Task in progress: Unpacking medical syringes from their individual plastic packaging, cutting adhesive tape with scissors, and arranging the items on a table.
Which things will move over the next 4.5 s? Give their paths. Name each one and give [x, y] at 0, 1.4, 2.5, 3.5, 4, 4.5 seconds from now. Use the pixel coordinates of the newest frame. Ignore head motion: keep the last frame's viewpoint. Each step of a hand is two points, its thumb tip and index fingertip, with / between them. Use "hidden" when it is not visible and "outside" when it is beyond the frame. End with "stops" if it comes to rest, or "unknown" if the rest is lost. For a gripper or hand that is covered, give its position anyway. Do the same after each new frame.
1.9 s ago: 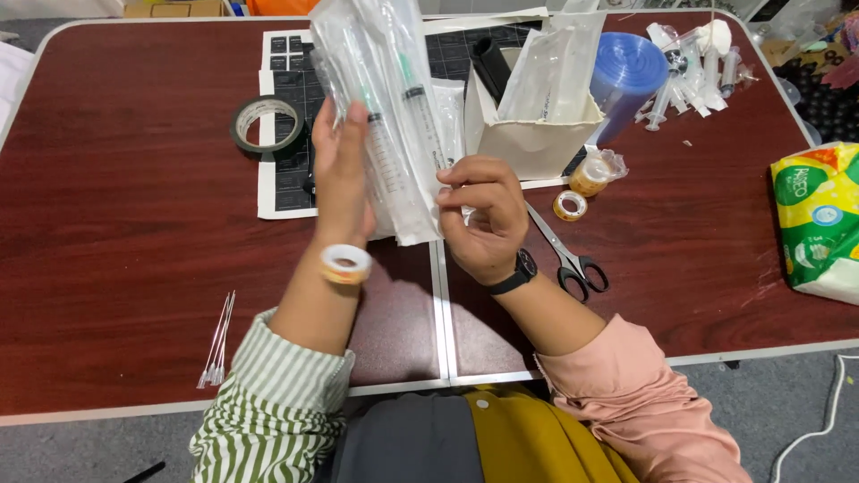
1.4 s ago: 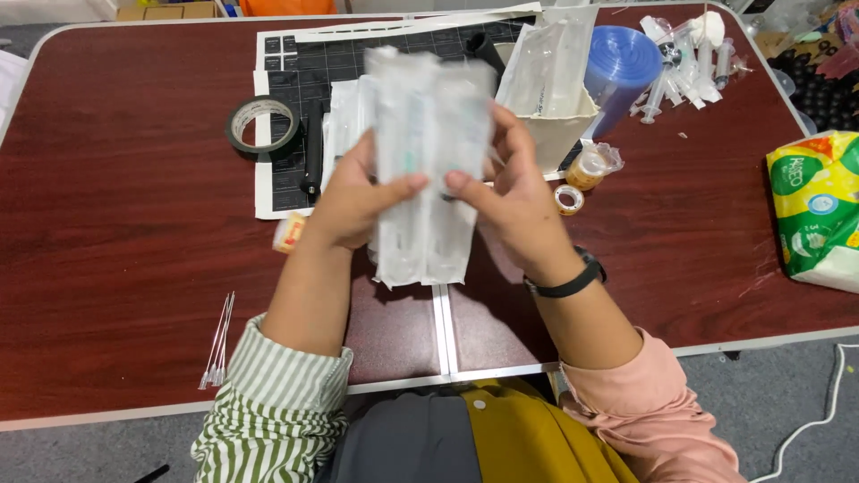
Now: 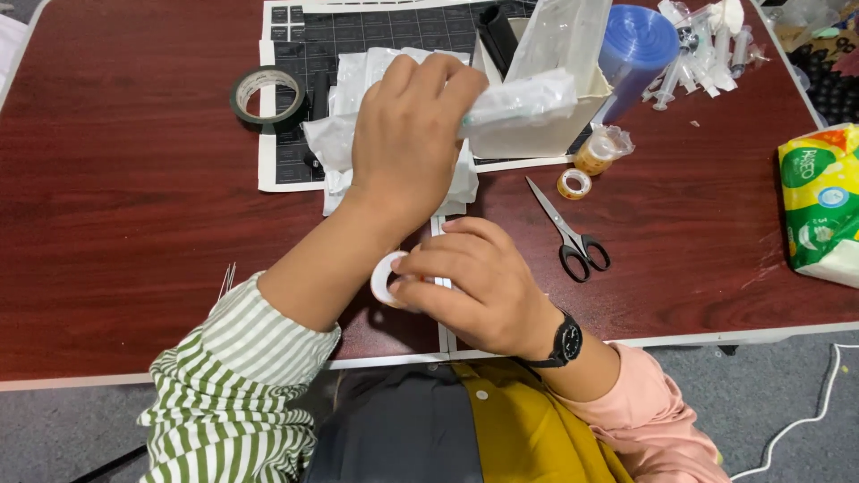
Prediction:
joined pair of packaged syringes: [463, 114] [427, 218] [438, 240] stops
single packaged syringe: [490, 107] [493, 215] [494, 231] [489, 234] stops
small orange and white tape roll: [395, 279] [336, 318] [344, 319] [352, 324] stops
left hand: [430, 111]/[471, 92] [432, 164]/[413, 137] [449, 173]/[437, 158] [453, 171]/[443, 162] [459, 180]/[449, 166] [463, 171]/[454, 167]
right hand: [411, 287]/[400, 284] [472, 167]/[487, 157] [470, 170]/[484, 172] [476, 173]/[479, 171] [467, 178]/[472, 164] [479, 168]/[477, 172]

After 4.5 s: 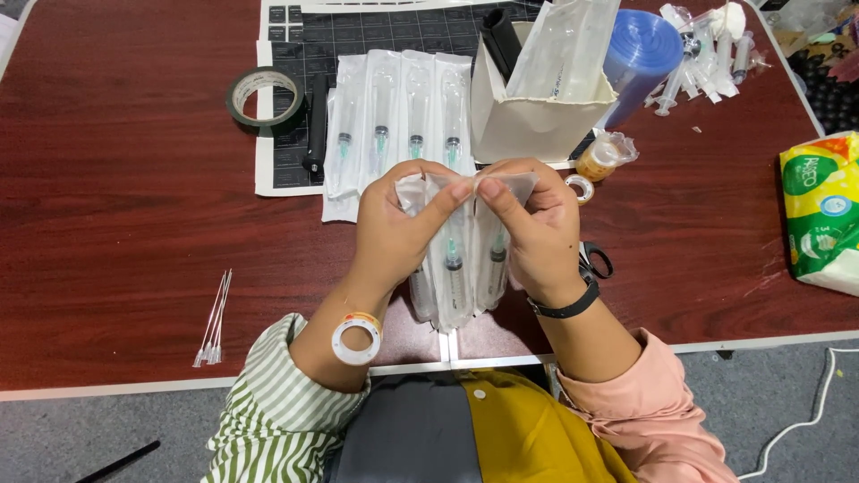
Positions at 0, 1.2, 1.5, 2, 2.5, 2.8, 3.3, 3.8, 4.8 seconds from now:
joined pair of packaged syringes: [442, 255] [432, 224] [433, 224] [437, 218] [421, 209] [424, 209] [433, 192] [418, 190] [433, 178]
single packaged syringe: [495, 248] [496, 217] [497, 217] [506, 215] [486, 209] [490, 209] [510, 192] [485, 187] [510, 169]
small orange and white tape roll: [357, 339] [341, 334] [347, 336] [351, 331] [340, 331] [342, 332] [324, 332] [342, 334] [339, 330]
left hand: [468, 180]/[459, 175] [460, 189]/[443, 183] [458, 190]/[445, 186] [473, 200]/[446, 176] [456, 191]/[432, 169] [457, 192]/[435, 171] [457, 228]/[420, 159] [450, 196]/[429, 166] [470, 220]/[409, 153]
right hand: [484, 178]/[481, 181] [481, 183]/[487, 174] [484, 181]/[491, 173] [495, 173]/[504, 169] [460, 191]/[468, 183] [462, 189]/[469, 180] [491, 167]/[505, 163] [456, 196]/[465, 181] [493, 172]/[508, 162]

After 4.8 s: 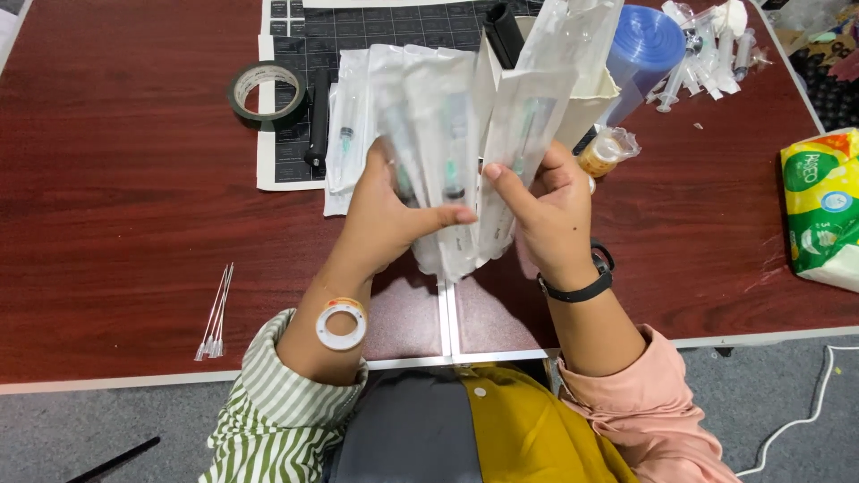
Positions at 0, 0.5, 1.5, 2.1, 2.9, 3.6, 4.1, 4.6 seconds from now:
joined pair of packaged syringes: [435, 172] [412, 145] [419, 139] [423, 128] [412, 113] [383, 117] [385, 112] [384, 98]
single packaged syringe: [511, 164] [499, 144] [509, 143] [534, 129] [500, 113] [532, 115] [544, 104] [554, 90]
left hand: [472, 213]/[410, 147] [451, 184]/[410, 136] [464, 187]/[437, 156] [476, 214]/[419, 144] [460, 199]/[432, 154] [446, 184]/[420, 164] [463, 195]/[426, 149] [444, 178]/[419, 141]
right hand: [494, 166]/[510, 156] [461, 183]/[476, 158] [466, 178]/[477, 160] [494, 166]/[514, 155] [459, 190]/[480, 154] [464, 182]/[486, 157] [488, 164]/[515, 132] [476, 176]/[505, 135]

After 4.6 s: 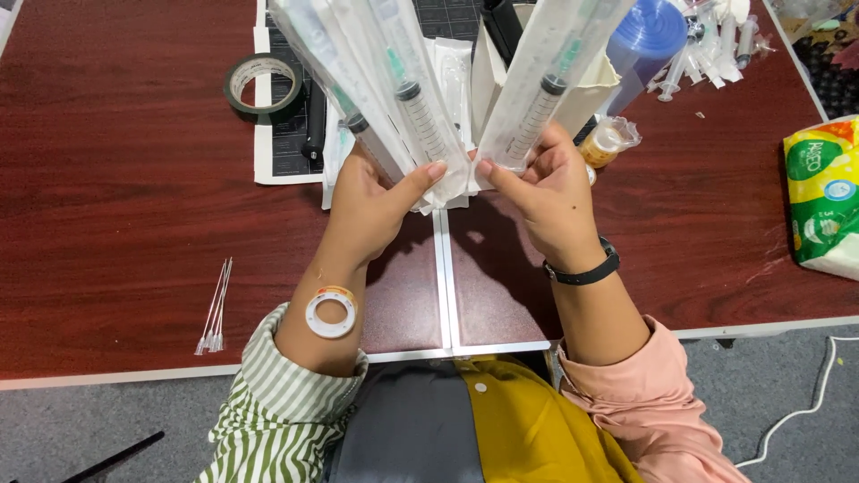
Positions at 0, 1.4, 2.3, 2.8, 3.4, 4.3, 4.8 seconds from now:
joined pair of packaged syringes: [383, 87] [427, 72] [433, 102] [423, 121] stops
single packaged syringe: [556, 78] [602, 73] [529, 74] [410, 142] [440, 226] [424, 216] [424, 217]
small orange and white tape roll: [331, 311] [410, 184] [395, 227] [316, 287] [366, 308] [367, 311] [353, 313]
black-handled scissors: [597, 242] [597, 242] [597, 242] [597, 242] [597, 242] [571, 229] [567, 259]
left hand: [444, 169]/[419, 132] [433, 89]/[391, 82] [422, 101]/[408, 65] [372, 91]/[361, 96] [487, 188]/[472, 162] [462, 164]/[426, 130] [453, 162]/[452, 129]
right hand: [476, 167]/[506, 125] [516, 146]/[551, 115] [483, 168]/[521, 113] [456, 240]/[452, 188] [492, 162]/[492, 156] [587, 267]/[599, 256] [586, 288]/[588, 292]

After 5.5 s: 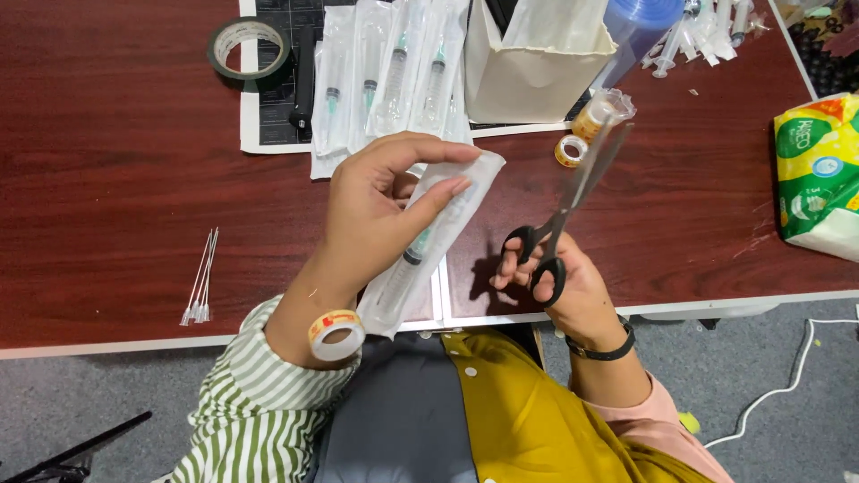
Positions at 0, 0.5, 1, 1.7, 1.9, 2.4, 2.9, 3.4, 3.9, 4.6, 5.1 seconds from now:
single packaged syringe: [421, 244] [426, 255] [438, 263] [425, 238] [426, 225] [425, 225] [421, 234] [421, 237] stops
small orange and white tape roll: [336, 335] [326, 338] [339, 329] [326, 328] [335, 323] [340, 316] [323, 313] stops
black-handled scissors: [560, 219] [580, 204] [613, 192] [548, 222] [534, 232] [535, 222] [538, 224] [531, 228] stops
left hand: [465, 178]/[472, 159] [470, 217]/[478, 176] [483, 240]/[497, 202] [468, 212]/[477, 162] [469, 199]/[478, 152] [469, 198]/[476, 152] [467, 213]/[471, 160] [467, 216]/[471, 161] [463, 219]/[467, 166] stops
right hand: [541, 288]/[514, 243] [538, 266]/[534, 225] [513, 218]/[534, 206] [542, 276]/[520, 219] [528, 290]/[548, 254] [535, 276]/[585, 256] [544, 275]/[589, 253] [543, 283]/[585, 250] [543, 277]/[589, 246] [544, 271]/[595, 249] [555, 255]/[598, 248]

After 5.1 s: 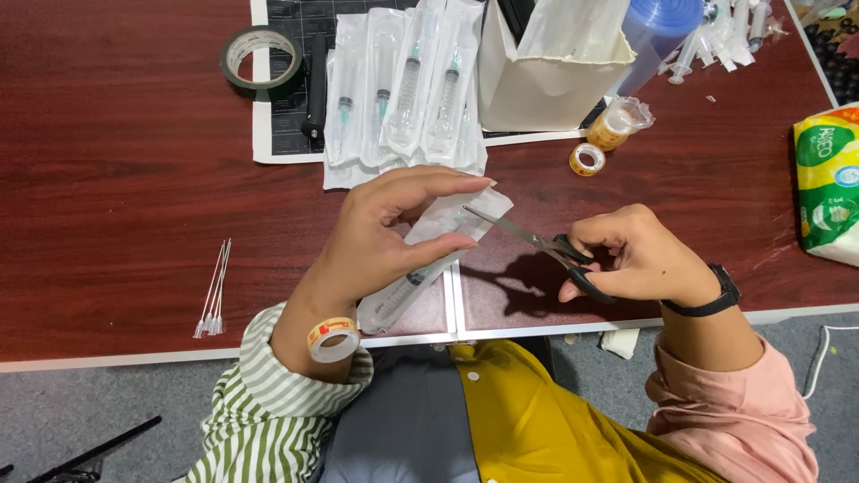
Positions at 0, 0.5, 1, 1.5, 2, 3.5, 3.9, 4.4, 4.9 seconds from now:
left hand: [475, 240]/[479, 184] [476, 241]/[481, 186] [476, 242]/[483, 190] [481, 243]/[485, 194] [482, 244]/[486, 201] [476, 248]/[482, 192] [477, 249]/[483, 192] [477, 249]/[485, 196] [479, 248]/[489, 197]
right hand: [569, 272]/[614, 266] [577, 270]/[616, 267] [580, 270]/[617, 265] [559, 286]/[614, 263] [557, 287]/[603, 262] [576, 264]/[606, 258] stops

